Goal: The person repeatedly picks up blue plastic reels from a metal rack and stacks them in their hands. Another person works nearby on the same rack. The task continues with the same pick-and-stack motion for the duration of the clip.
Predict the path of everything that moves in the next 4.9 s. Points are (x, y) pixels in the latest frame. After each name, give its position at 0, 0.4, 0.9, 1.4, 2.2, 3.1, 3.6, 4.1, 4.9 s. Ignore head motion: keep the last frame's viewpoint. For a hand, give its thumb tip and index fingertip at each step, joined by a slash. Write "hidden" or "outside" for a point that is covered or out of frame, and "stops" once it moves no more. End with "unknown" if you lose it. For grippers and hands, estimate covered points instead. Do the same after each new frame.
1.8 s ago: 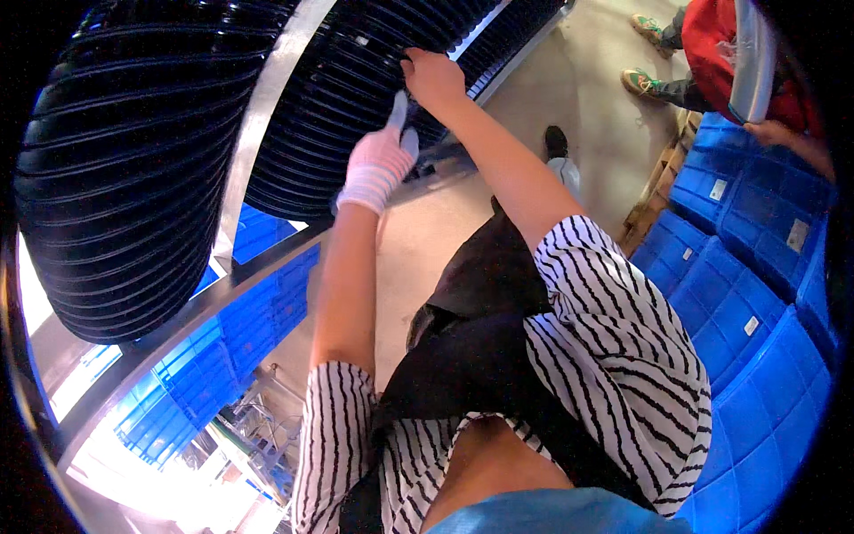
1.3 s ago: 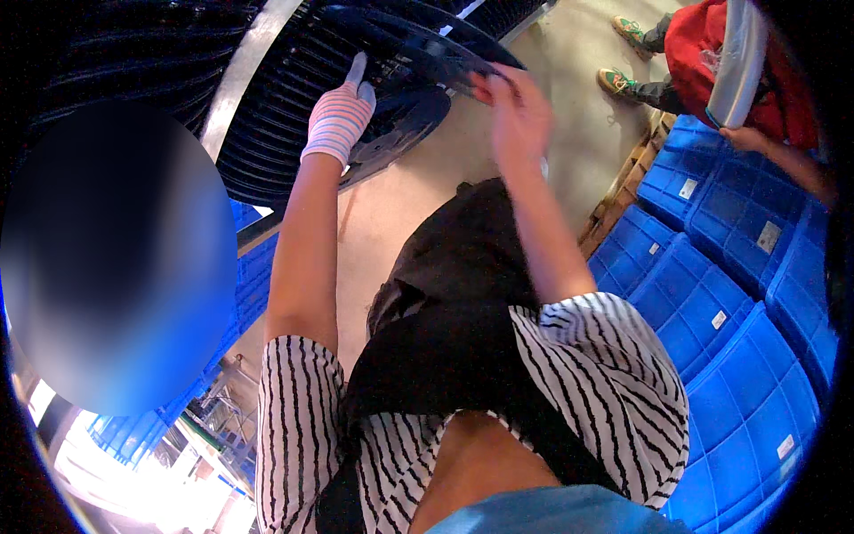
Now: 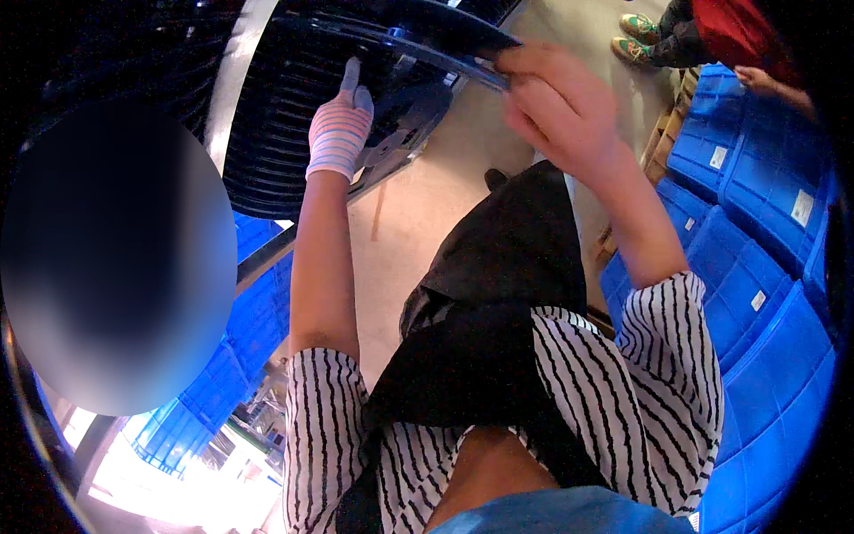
blue plastic reel: (390, 142) (385, 142) (383, 132) (392, 130) (395, 129) (385, 112) (383, 162) (419, 236) (425, 235)
blue plastic reel: (407, 37) (344, 34) (331, 32) (338, 32) (338, 31) (352, 40) (342, 63) (336, 52) (328, 38)
left hand: (363, 92)/(350, 60) (364, 96)/(352, 67) (363, 99)/(352, 69) (370, 101)/(357, 71) (371, 94)/(356, 60) (373, 69)/(357, 42) (376, 154)/(357, 124) (394, 226)/(376, 202) (404, 228)/(386, 205)
right hand: (506, 101)/(505, 82) (368, 40)/(364, 30) (340, 27)/(318, 13) (350, 25)/(338, 1) (336, 9)/outside (416, 78)/(405, 57) (426, 98)/(418, 85) (372, 59)/(372, 47) (355, 64)/(349, 52)

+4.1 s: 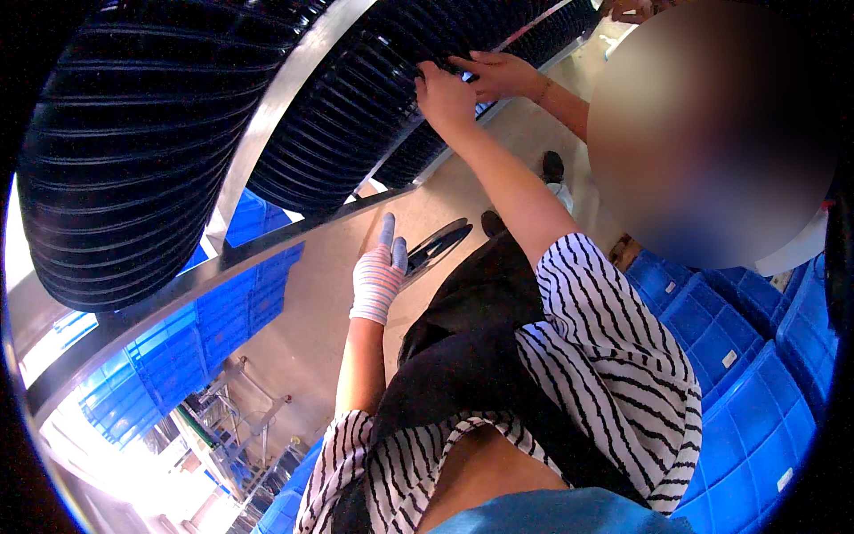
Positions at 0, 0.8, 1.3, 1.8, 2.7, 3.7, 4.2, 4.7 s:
blue plastic reel: (422, 256) (428, 256) (431, 261) (433, 248) (413, 258) (478, 228) (453, 186) (450, 158)
blue plastic reel: (394, 64) (390, 49) (389, 48) (405, 67) (460, 248) (427, 129) (427, 95) (431, 57)
left hand: (400, 242)/(388, 216) (409, 246)/(397, 220) (416, 249)/(402, 221) (416, 238)/(403, 211) (406, 260)/(375, 214) (486, 215)/(456, 169) (470, 158)/(446, 144) (471, 130)/(435, 95)
right hand: (419, 81)/(422, 69) (403, 81)/(401, 69) (389, 74)/(390, 63) (422, 88)/(427, 77) (502, 246)/(493, 235) (475, 143)/(472, 139) (432, 93)/(427, 86) (408, 45)/(396, 39)

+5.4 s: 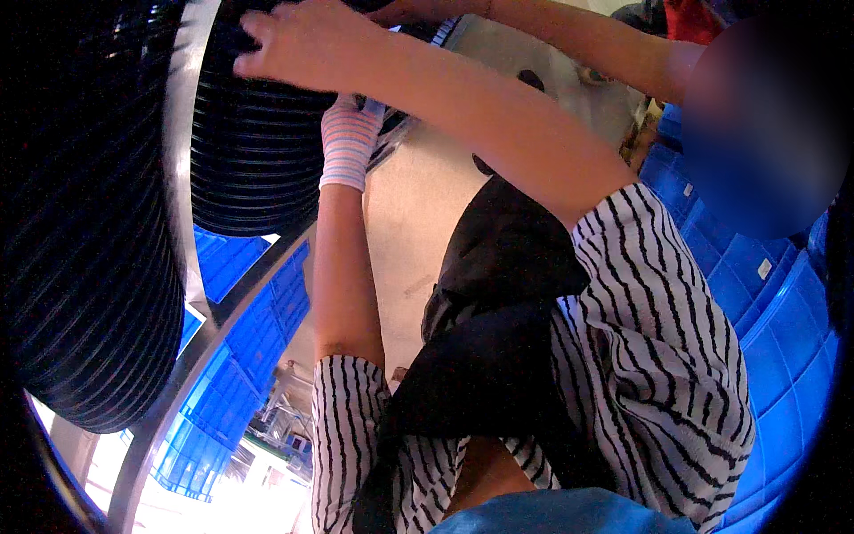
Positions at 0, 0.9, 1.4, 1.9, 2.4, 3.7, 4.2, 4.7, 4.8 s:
blue plastic reel: (374, 144) (429, 214) (437, 222) (442, 225) (440, 227) (446, 216) (442, 219) (419, 211) (427, 203)
blue plastic reel: (296, 60) (289, 47) (286, 55) (291, 61) (276, 72) (276, 72) (276, 72) hidden hidden
left hand: (382, 96)/(360, 82) (410, 207)/(390, 187) (427, 213)/(410, 191) (436, 218)/(419, 195) (438, 223)/(419, 200) (448, 212)/(431, 186) (441, 211)/(426, 193) (435, 208)/(416, 180) (445, 200)/(427, 166)
right hand: (261, 72)/(245, 61) (333, 55)/(316, 39) (315, 73)/(315, 61) (341, 73)/(338, 57) (315, 52)/(299, 26) (332, 52)/(304, 29) (345, 105)/(322, 94) (458, 203)/(442, 192) (476, 204)/(458, 191)

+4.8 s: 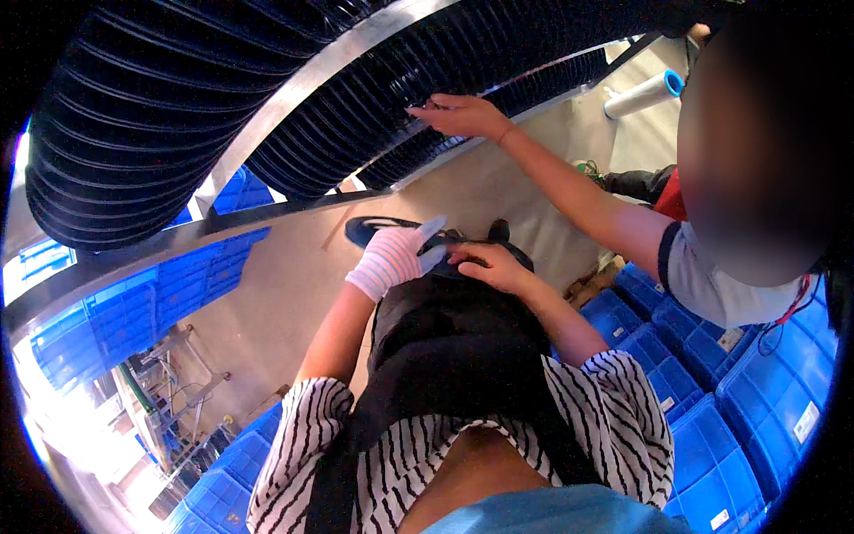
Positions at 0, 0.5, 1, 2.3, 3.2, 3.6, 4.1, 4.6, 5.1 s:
blue plastic reel: (422, 246) (465, 222) (474, 228) (404, 113) (393, 82) (395, 75) (397, 76) (394, 65) (413, 139)
left hand: (439, 251)/(438, 218) (394, 106)/(390, 72) (396, 91)/(392, 52) (387, 100)/(359, 55) (391, 91)/(364, 48) (389, 75)/(362, 34) (380, 74)/(357, 39) (378, 75)/(356, 38) (381, 173)/(370, 134)
right hand: (460, 266)/(449, 250) (499, 259)/(487, 259) (531, 298)/(515, 283) (452, 173)/(454, 165) (393, 135)/(418, 107) (399, 119)/(422, 92) (413, 131)/(422, 112) (410, 101)/(411, 90) (444, 211)/(447, 192)

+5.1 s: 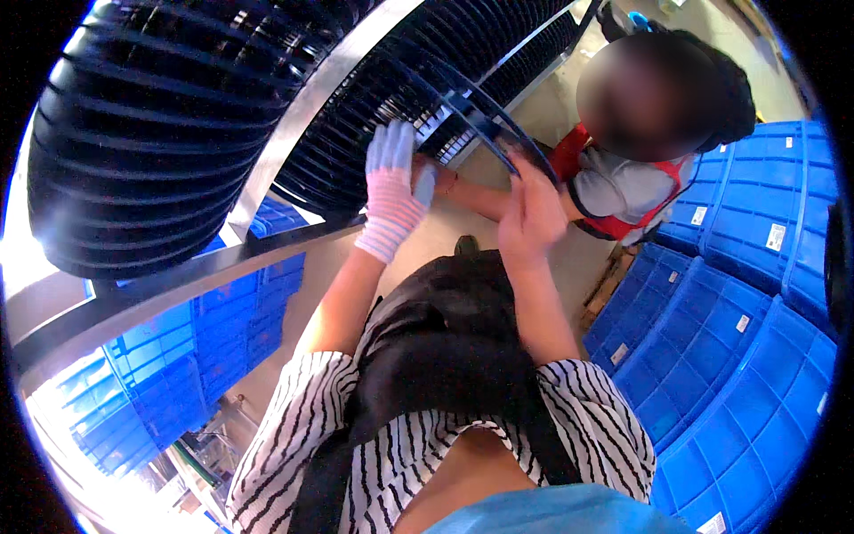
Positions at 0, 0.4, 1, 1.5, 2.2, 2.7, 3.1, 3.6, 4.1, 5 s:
blue plastic reel: (462, 107) (470, 229) (396, 315) (320, 342) (329, 315) (332, 310) (332, 308) (337, 302) (341, 298) (348, 295)
left hand: (426, 166)/(406, 123) (495, 272)/(469, 208) (362, 313)/(360, 285) (250, 383)/(265, 350) (289, 317)/(310, 308) (298, 307)/(317, 300) (296, 301)/(317, 295) (303, 296)/(323, 291) (310, 295)/(330, 289) (323, 293)/(339, 287)
right hand: (515, 176)/(514, 154) (562, 342)/(555, 319) (475, 332)/(457, 321) (417, 127)/(410, 117) (388, 113)/(389, 93) (391, 133)/(390, 115) (400, 184)/(398, 167) (423, 88)/(420, 75) (402, 75)/(403, 56) (402, 61)/(408, 49)

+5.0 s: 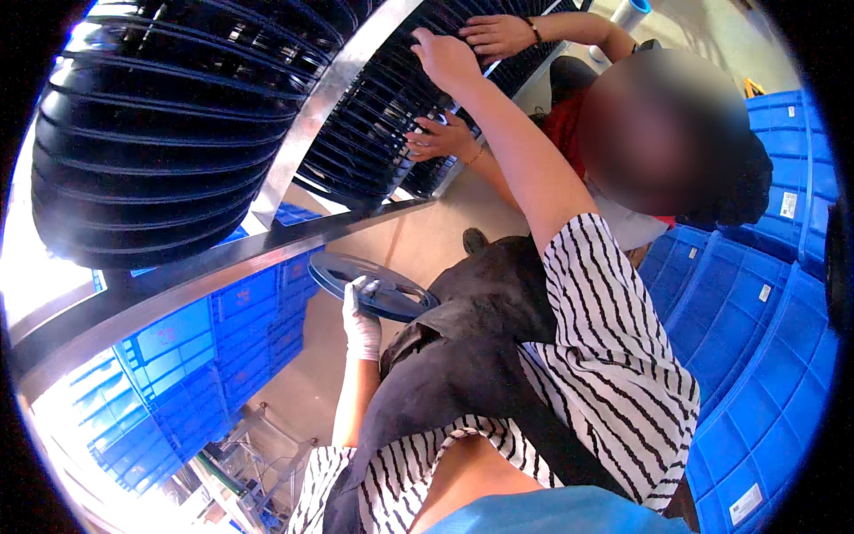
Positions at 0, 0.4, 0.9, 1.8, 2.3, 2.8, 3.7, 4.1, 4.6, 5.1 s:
blue plastic reel: (374, 286) (374, 294) (392, 269) (438, 300) (439, 313) (442, 311) (380, 296) (323, 312) (376, 273) (399, 283)
blue plastic reel: (420, 64) (420, 72) (466, 85) (486, 285) (468, 290) (463, 297) (385, 278) (327, 299) (392, 269) (413, 284)
left hand: (348, 286)/(364, 279) (354, 296)/(368, 289) (376, 271)/(379, 265) (435, 305)/(433, 284) (449, 312)/(449, 294) (407, 298)/(428, 282) (345, 302)/(353, 289) (310, 316)/(316, 307) (367, 308)/(373, 305) (376, 309)/(389, 313)
right hand: (415, 48)/(419, 36) (418, 52)/(418, 50) (501, 117)/(510, 113) (511, 306)/(520, 300) (500, 319)/(507, 309) (487, 339)/(488, 327) (470, 305)/(469, 287) (452, 199)/(448, 187) (427, 195)/(424, 185) (423, 226)/(422, 219)

